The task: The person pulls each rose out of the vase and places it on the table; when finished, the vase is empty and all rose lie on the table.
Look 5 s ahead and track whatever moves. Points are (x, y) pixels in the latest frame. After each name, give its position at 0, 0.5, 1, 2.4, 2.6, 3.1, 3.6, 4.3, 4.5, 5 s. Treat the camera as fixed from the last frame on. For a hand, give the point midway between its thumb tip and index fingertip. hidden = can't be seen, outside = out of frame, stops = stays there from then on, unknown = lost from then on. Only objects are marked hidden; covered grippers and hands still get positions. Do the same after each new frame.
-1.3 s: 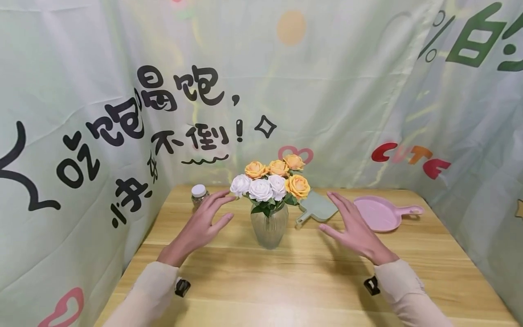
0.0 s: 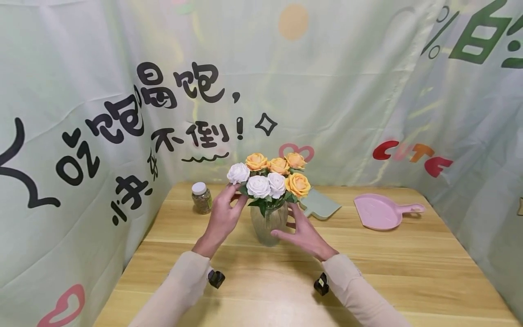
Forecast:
white rose: (238, 174) (218, 156) (198, 143) (168, 208) (170, 215) (172, 219) stops
left hand: (251, 190) (239, 174) (223, 161) (175, 222) (175, 231) (175, 235) (182, 219) (239, 195) (252, 193) (258, 189)

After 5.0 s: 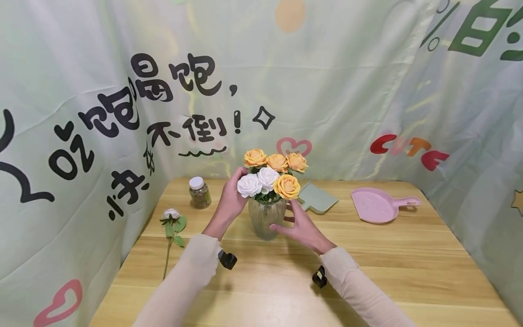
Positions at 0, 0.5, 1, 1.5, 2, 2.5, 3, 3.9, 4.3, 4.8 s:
orange rose: (255, 158) (240, 144) (182, 114) (165, 150) (194, 197) (198, 215) (202, 215) stops
white rose: (249, 185) (249, 185) (249, 185) (249, 185) (249, 185) (249, 185) (249, 185) (249, 185) (250, 185) (242, 171)
left hand: (255, 184) (253, 168) (211, 137) (186, 171) (200, 218) (204, 237) (202, 237) (221, 209) (255, 201) (256, 189)

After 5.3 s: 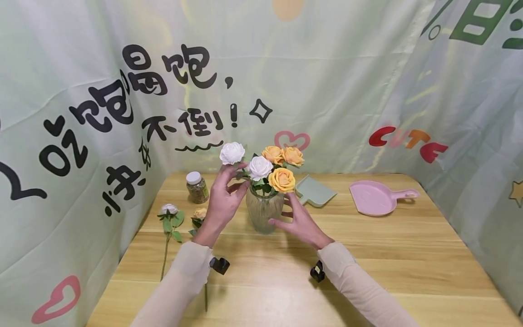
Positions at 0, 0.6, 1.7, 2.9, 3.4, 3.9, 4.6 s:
white rose: (232, 153) (203, 133) (219, 189) (231, 207) (236, 210) (236, 210) hidden
left hand: (251, 174) (230, 154) (228, 208) (237, 225) (238, 211) (259, 196) (261, 196)
right hand: (277, 204) (276, 205) (275, 206) (276, 206) (276, 206) (276, 204) (288, 190)

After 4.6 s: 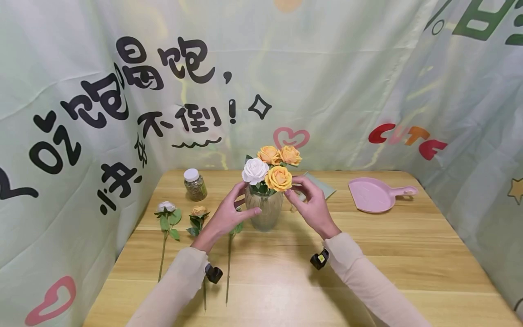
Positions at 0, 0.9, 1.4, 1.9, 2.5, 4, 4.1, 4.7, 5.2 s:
orange rose: (279, 178) (254, 181) (270, 161) (318, 137) (401, 120) (304, 212) stops
right hand: (288, 188) (265, 200) (272, 185) (306, 152) (381, 137) (314, 232) (316, 233) (321, 232) (317, 195)

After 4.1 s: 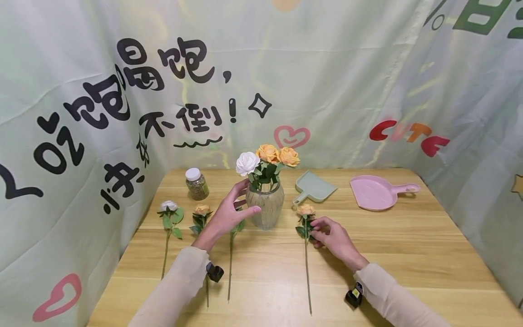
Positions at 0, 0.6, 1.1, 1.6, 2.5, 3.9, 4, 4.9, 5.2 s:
orange rose: (288, 156) (288, 156) (288, 156) (287, 156) (343, 110) (351, 203) (345, 207) (340, 211) (340, 211)
right hand: (316, 231) (322, 230) (318, 193) (282, 176) (327, 130) (355, 217) (351, 221) (352, 205) (334, 179)

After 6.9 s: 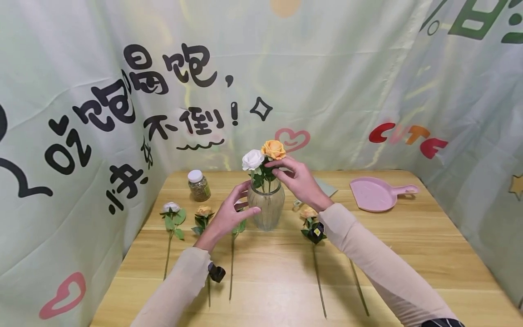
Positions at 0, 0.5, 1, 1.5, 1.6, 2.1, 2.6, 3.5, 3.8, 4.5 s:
orange rose: (274, 149) (278, 143) (312, 120) (398, 92) (414, 96) (417, 164) (394, 211) (387, 221) stops
right hand: (274, 167) (276, 163) (301, 138) (374, 112) (390, 118) (411, 187) (393, 230) (387, 239) (392, 233) (353, 180)

